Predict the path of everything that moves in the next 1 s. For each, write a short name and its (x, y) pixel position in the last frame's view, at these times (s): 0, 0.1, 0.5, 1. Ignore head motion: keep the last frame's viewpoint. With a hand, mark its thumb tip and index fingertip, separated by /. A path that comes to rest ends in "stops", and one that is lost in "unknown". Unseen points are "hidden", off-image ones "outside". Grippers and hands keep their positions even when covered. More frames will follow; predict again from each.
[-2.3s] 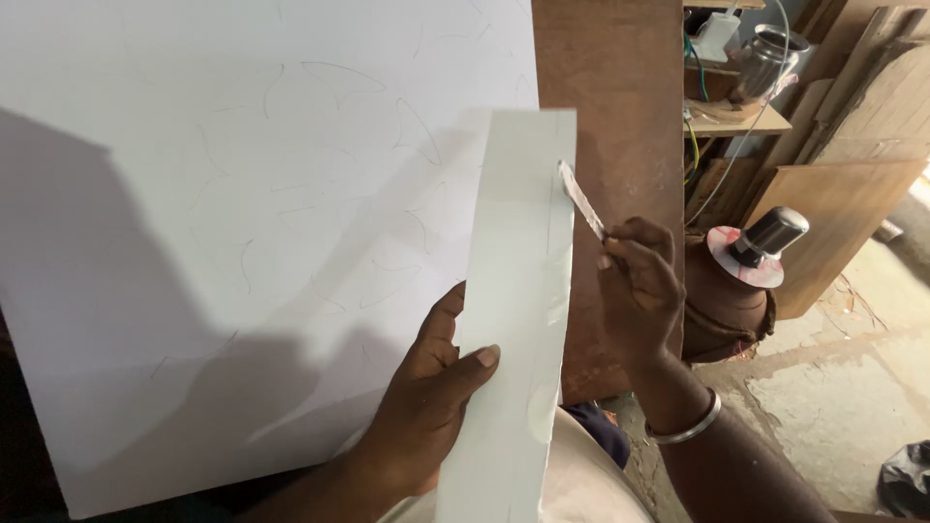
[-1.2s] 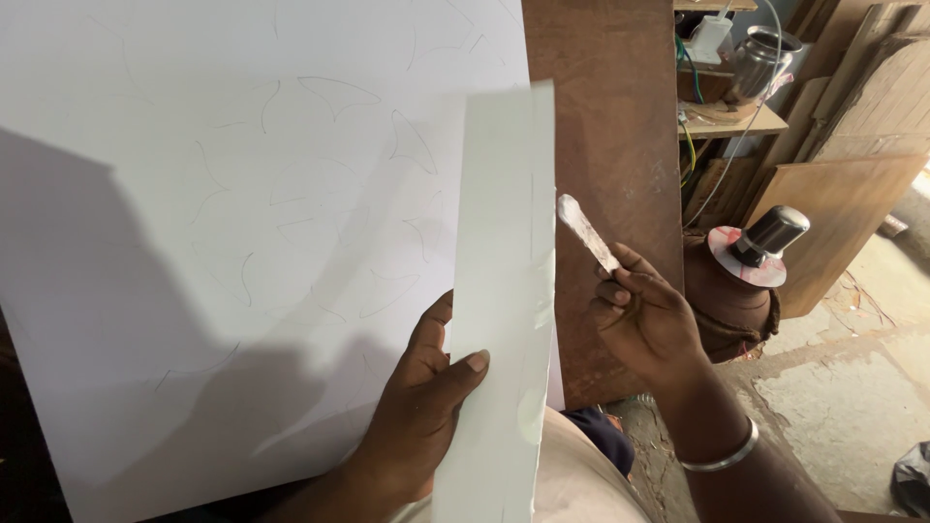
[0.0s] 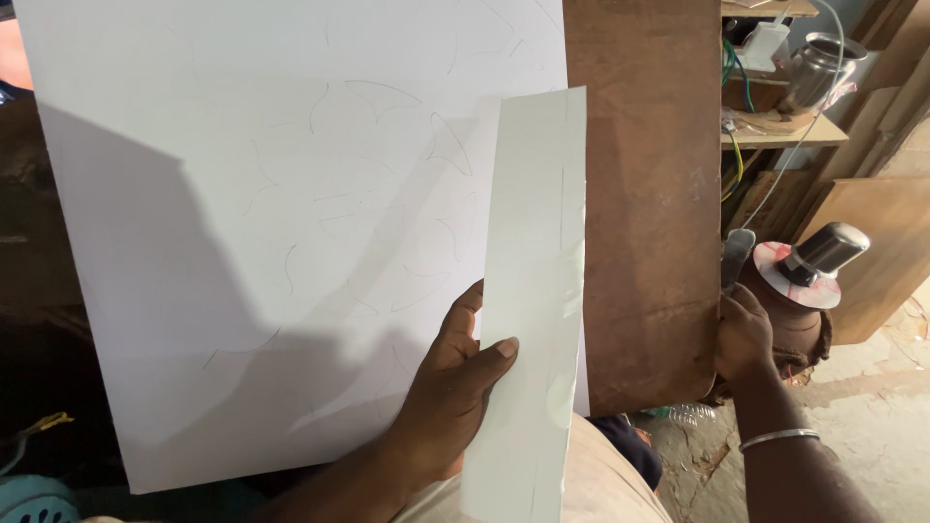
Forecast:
left hand: (515, 346)/(507, 283) (517, 345)/(511, 286) (523, 352)/(510, 293) (536, 343)/(523, 282)

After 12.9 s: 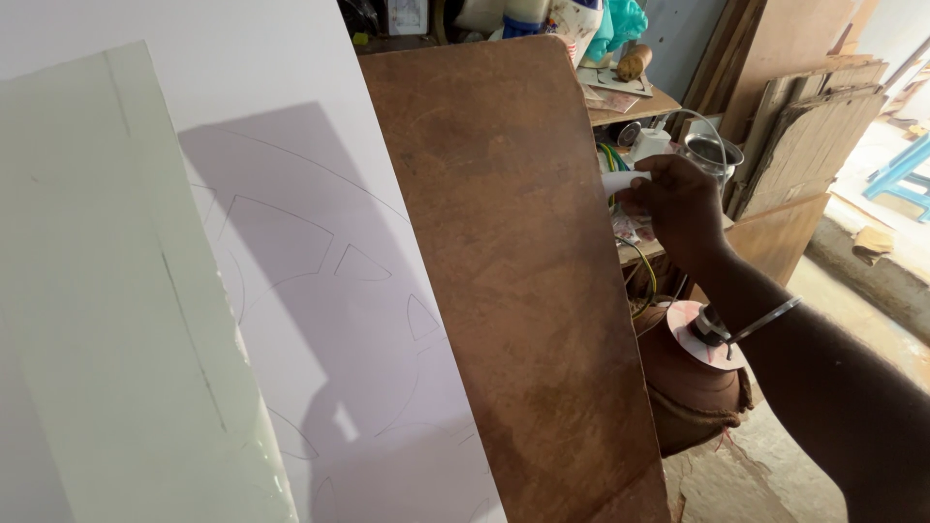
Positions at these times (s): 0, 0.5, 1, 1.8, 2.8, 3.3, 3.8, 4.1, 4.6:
long white paper strip: hidden hidden (425, 451) outside outside outside outside outside outside
small curved white card scrap: (628, 182) (658, 198) (637, 363) (718, 459) outside outside outside outside outside
right hand: (639, 182)/(637, 172) (684, 209)/(686, 188) (669, 382)/(670, 363) (747, 504)/(724, 468) outside/(695, 516) outside outside outside outside

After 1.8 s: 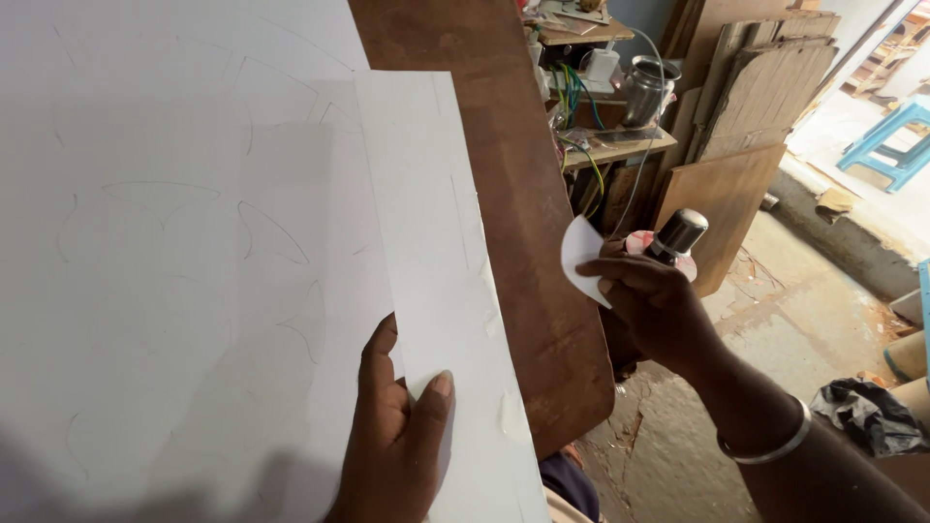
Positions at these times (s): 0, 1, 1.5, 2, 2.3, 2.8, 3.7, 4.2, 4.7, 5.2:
long white paper strip: (450, 305) (455, 332) (447, 312) (468, 308) (495, 326) (495, 335) (476, 314) (474, 321) (509, 342) (524, 356)
small curved white card scrap: (584, 259) (555, 289) (537, 362) (581, 411) (583, 341) (578, 338) (588, 420) (625, 438) (586, 258) (557, 188)
left hand: (441, 382)/(404, 321) (457, 396)/(421, 339) (458, 377)/(416, 321) (475, 358)/(435, 306) (495, 376)/(457, 325) (501, 390)/(458, 328) (480, 363)/(441, 315) (477, 366)/(438, 316) (508, 390)/(477, 315) (515, 410)/(487, 321)
right hand: (602, 287)/(589, 265) (568, 292)/(557, 280) (566, 361)/(546, 354) (611, 429)/(575, 417) (610, 351)/(594, 336) (586, 359)/(583, 358) (615, 444)/(580, 425) (654, 445)/(629, 420) (601, 265)/(590, 249) (572, 205)/(565, 198)

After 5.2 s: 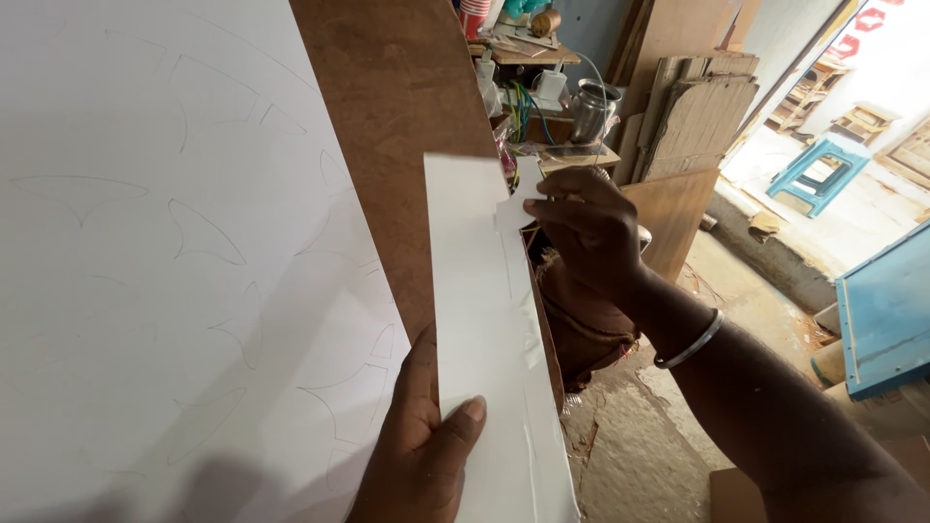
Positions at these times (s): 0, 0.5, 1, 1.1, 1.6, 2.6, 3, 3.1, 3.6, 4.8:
long white paper strip: (487, 356) (468, 327) (437, 308) (433, 310) (429, 312) (439, 315) (429, 324) (431, 323) (433, 319) (453, 339)
small curved white card scrap: (522, 196) (583, 222) (522, 382) (533, 411) (559, 360) (498, 342) (559, 481) (554, 414) (512, 388) (498, 274)
left hand: (476, 407)/(452, 322) (467, 376)/(430, 314) (441, 370)/(397, 308) (438, 366)/(391, 307) (434, 367)/(390, 307) (449, 381)/(401, 321) (438, 378)/(396, 321) (437, 376)/(393, 321) (439, 379)/(391, 322) (455, 394)/(413, 329)
right hand: (535, 213)/(530, 206) (600, 225)/(593, 216) (552, 407)/(518, 387) (565, 441)/(526, 416) (583, 360)/(563, 342) (534, 352)/(503, 344) (601, 473)/(568, 461) (589, 419)/(561, 407) (547, 396)/(512, 391) (521, 272)/(504, 265)

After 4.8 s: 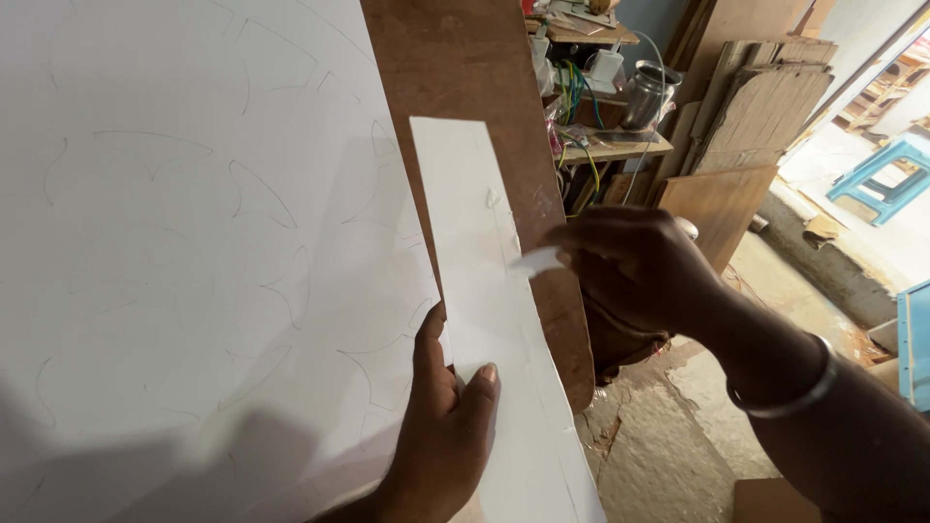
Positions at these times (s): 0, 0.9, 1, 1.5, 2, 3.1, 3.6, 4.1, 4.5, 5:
long white paper strip: (491, 323) (493, 319) (494, 320) (485, 312) (478, 312) (487, 307) (482, 307) (473, 299) stops
small curved white card scrap: (542, 260) (572, 366) (558, 307) (537, 357) (597, 425) (594, 280) (567, 373) (581, 417) (596, 450) (587, 365)
left hand: (491, 376)/(451, 309) (489, 374)/(456, 305) (490, 376)/(457, 307) (486, 373)/(449, 308) (480, 368)/(434, 310) (489, 369)/(449, 303) (481, 363)/(440, 296) (474, 355)/(430, 294) (466, 349)/(423, 290) (472, 353)/(433, 293)
right hand: (566, 260)/(549, 252) (589, 374)/(568, 367) (577, 317)/(563, 308) (567, 362)/(541, 356) (630, 422)/(609, 411) (618, 278)/(614, 264) (581, 375)/(569, 362) (599, 409)/(584, 397) (613, 440)/(601, 423) (610, 364)/(595, 344)

